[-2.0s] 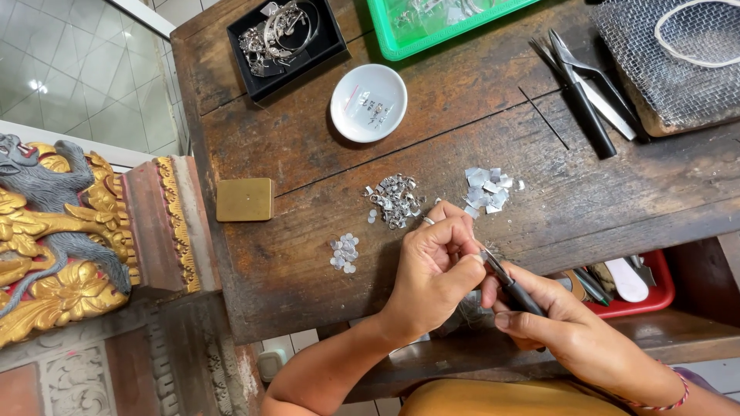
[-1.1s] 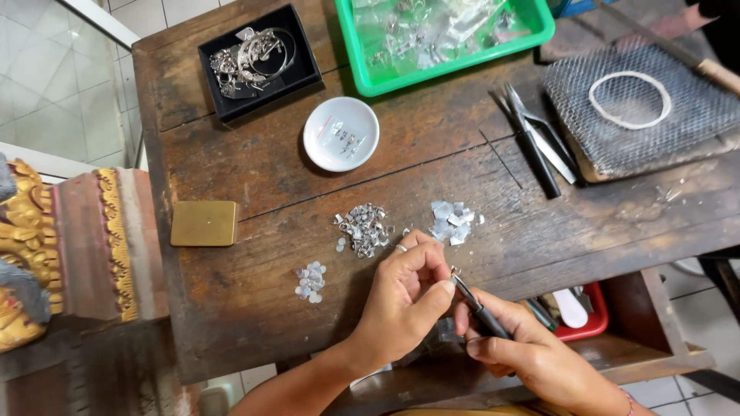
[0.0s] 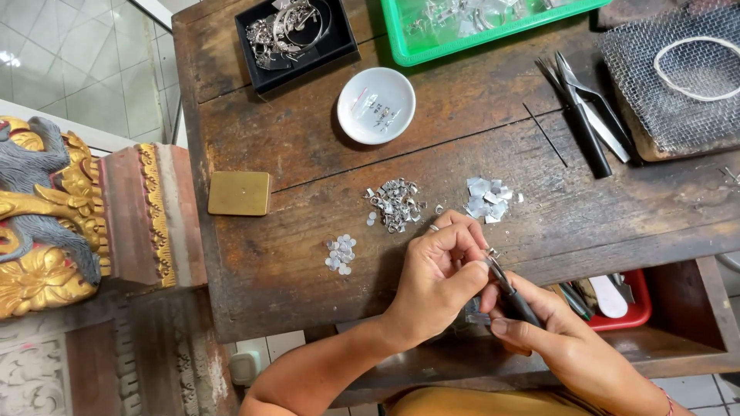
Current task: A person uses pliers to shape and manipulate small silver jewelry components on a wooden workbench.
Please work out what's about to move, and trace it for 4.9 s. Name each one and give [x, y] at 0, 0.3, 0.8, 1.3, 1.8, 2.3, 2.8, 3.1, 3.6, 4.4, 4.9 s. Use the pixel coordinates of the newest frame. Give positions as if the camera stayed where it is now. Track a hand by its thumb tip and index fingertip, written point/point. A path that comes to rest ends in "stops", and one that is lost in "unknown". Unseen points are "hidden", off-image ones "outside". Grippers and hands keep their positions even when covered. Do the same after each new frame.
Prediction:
black-handled metal snips: [510, 291] [509, 293] [508, 297] [510, 300] [511, 299] [512, 297] [506, 296] [507, 297] [509, 297] [507, 293] [550, 305]
small silver disc: [487, 259] [486, 260] [487, 264] [489, 266] [489, 266] [492, 263] [489, 260] [487, 261] [488, 262] [483, 259] [471, 237]
left hand: [482, 265]/[474, 276] [481, 270]/[474, 280] [482, 270]/[474, 281] [485, 272]/[475, 284] [482, 274]/[476, 281] [487, 269]/[480, 276] [482, 266]/[475, 278] [482, 268]/[475, 280] [480, 271]/[477, 277] [474, 266]/[468, 271] [439, 221]/[438, 237]
right hand: [490, 319]/[485, 315] [489, 322]/[484, 317] [492, 325]/[478, 315] [492, 327]/[481, 320] [497, 330]/[485, 324] [500, 329]/[491, 323] [493, 330]/[477, 316] [491, 324]/[479, 317] [494, 327]/[487, 324] [502, 329]/[492, 323] [525, 322]/[507, 300]

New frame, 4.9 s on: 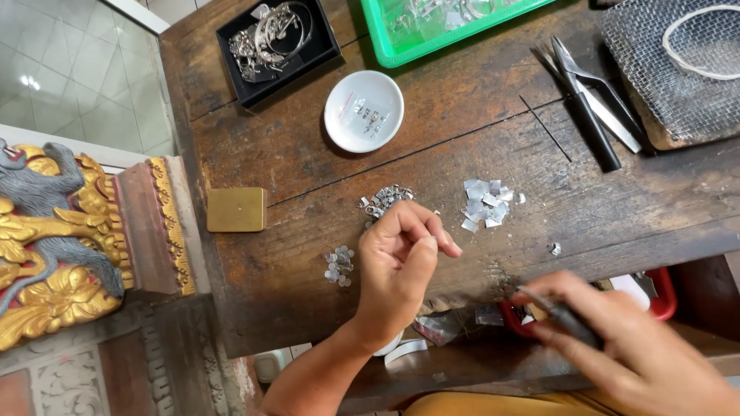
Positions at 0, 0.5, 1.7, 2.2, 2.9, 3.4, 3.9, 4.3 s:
black-handled metal snips: [560, 315] [574, 247] [568, 291] [638, 240] [638, 260] [616, 256] [610, 257] [605, 258]
small silver disc: [468, 250] [453, 228] [443, 230] [443, 226] [461, 227] [464, 230] [466, 224] [472, 229]
left hand: [431, 237]/[430, 255] [438, 228]/[435, 214] [458, 240]/[437, 225] [461, 238]/[444, 220] [470, 239]/[453, 220] [474, 242]/[452, 222] [467, 239]/[456, 212] [471, 243]/[458, 220]
right hand: [534, 334]/[513, 311] [564, 245]/[548, 222] [555, 249]/[532, 250] [589, 234]/[590, 228] [583, 262]/[591, 259] [564, 255]/[572, 250] [561, 255]/[565, 252] [557, 255]/[560, 256]

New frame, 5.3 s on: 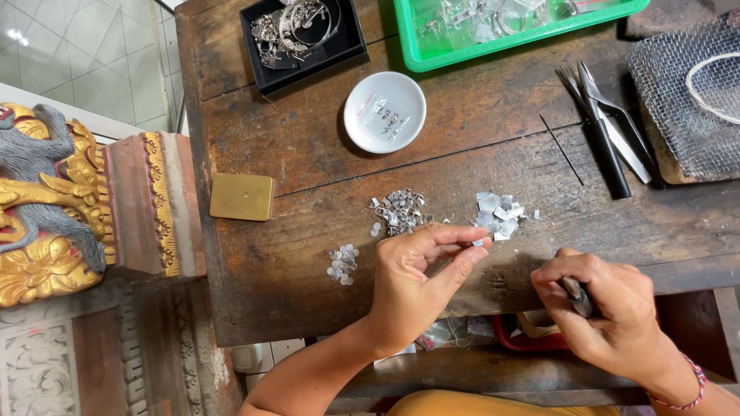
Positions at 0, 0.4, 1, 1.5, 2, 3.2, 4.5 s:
black-handled metal snips: [577, 297] [575, 298] [629, 286] [637, 291] [596, 309] [622, 307] [652, 235]
small silver disc: [478, 243] [477, 239] [480, 239] [487, 251] [476, 252] [483, 251] [469, 221]
left hand: [482, 253]/[482, 237] [475, 247]/[481, 233] [479, 251]/[474, 234] [482, 264]/[486, 247] [486, 265]/[484, 248] [489, 264]/[472, 240] [467, 230]/[462, 213]
right hand: [545, 282]/[542, 279] [544, 283]/[538, 280] [581, 270]/[588, 269] [590, 299]/[597, 277] [563, 321]/[564, 297] [573, 286]/[587, 292] [599, 250]/[605, 218]

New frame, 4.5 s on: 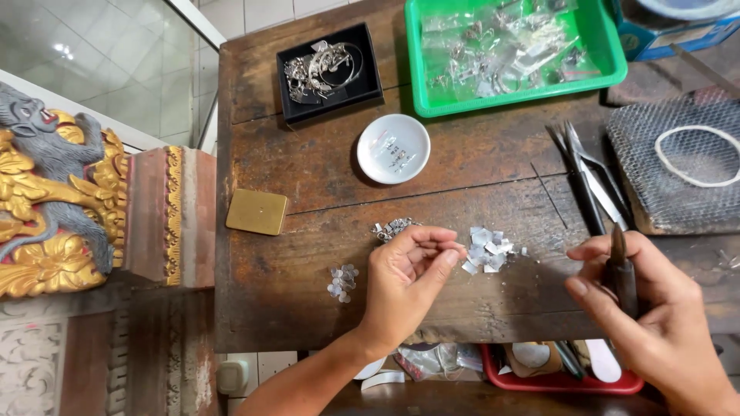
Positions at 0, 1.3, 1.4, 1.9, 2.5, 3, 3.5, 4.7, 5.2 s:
black-handled metal snips: [621, 275] [524, 300] [523, 300] [521, 302] [523, 307] [523, 308] [523, 312] stops
small silver disc: [460, 248] [469, 279] [469, 279] [471, 282] [474, 286] stops
left hand: [458, 256]/[454, 240] [466, 285]/[451, 263] [465, 283]/[450, 263] [471, 288]/[452, 266] [474, 292]/[453, 268] [472, 292]/[452, 272] stops
right hand: [575, 285]/[581, 257] [526, 297]/[499, 269] [526, 297]/[499, 269] [525, 303]/[496, 270] [523, 310]/[496, 278] [526, 310]/[498, 277] [526, 315]/[499, 284] [527, 319]/[501, 286] [526, 321]/[504, 288]

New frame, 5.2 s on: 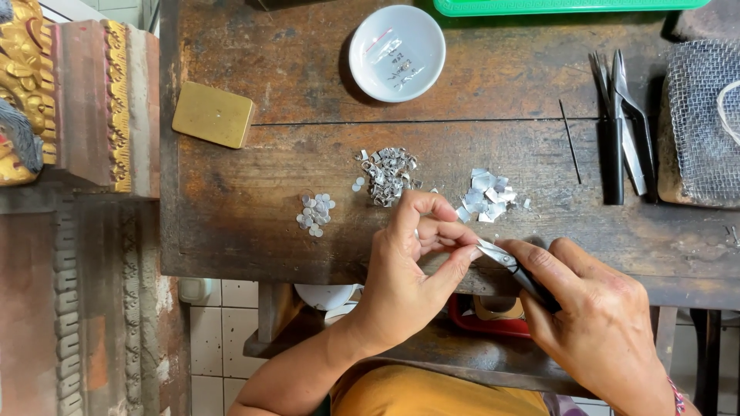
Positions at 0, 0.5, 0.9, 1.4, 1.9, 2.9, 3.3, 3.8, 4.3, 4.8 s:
black-handled metal snips: [521, 274] [523, 274] [524, 276] [537, 267] [526, 270] [528, 269] [648, 285] [598, 258] [594, 260] [542, 272]
small silver disc: [479, 246] [480, 245] [481, 245] [467, 230] [453, 215] [461, 225] [455, 218] [446, 218] [454, 225] [468, 232]
left hand: [475, 250]/[450, 227] [477, 251]/[452, 230] [476, 246]/[496, 232] [465, 237]/[484, 233] [443, 221]/[454, 211] [460, 234]/[466, 217] [456, 229]/[454, 222] [449, 232]/[447, 200] [457, 237]/[450, 217] [470, 246]/[462, 223]
right hand: [518, 282]/[502, 245] [521, 283]/[507, 248] [527, 288]/[508, 247] [540, 283]/[523, 237] [533, 282]/[508, 240] [537, 287]/[509, 243] [586, 254]/[632, 284] [542, 259]/[558, 250] [599, 296]/[569, 255] [527, 263]/[525, 239]

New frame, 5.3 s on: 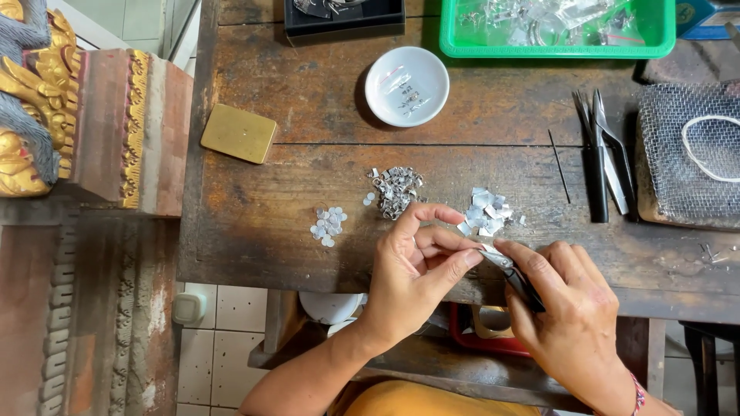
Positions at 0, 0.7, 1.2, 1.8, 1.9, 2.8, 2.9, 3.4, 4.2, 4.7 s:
left hand: [479, 257]/[462, 226] [482, 262]/[466, 228] [482, 261]/[466, 228] [482, 260]/[467, 228] [483, 260]/[467, 228] [481, 256]/[467, 232] [476, 253]/[472, 237] [478, 255]/[465, 238] [483, 262]/[455, 237] [481, 259]/[454, 240]
right hand: [516, 277]/[502, 242] [515, 285]/[497, 252] [517, 284]/[498, 249] [519, 283]/[499, 247] [517, 285]/[496, 249] [530, 280]/[507, 245] [529, 281]/[508, 246] [521, 283]/[500, 248] [518, 289]/[497, 252] [519, 292]/[500, 255]

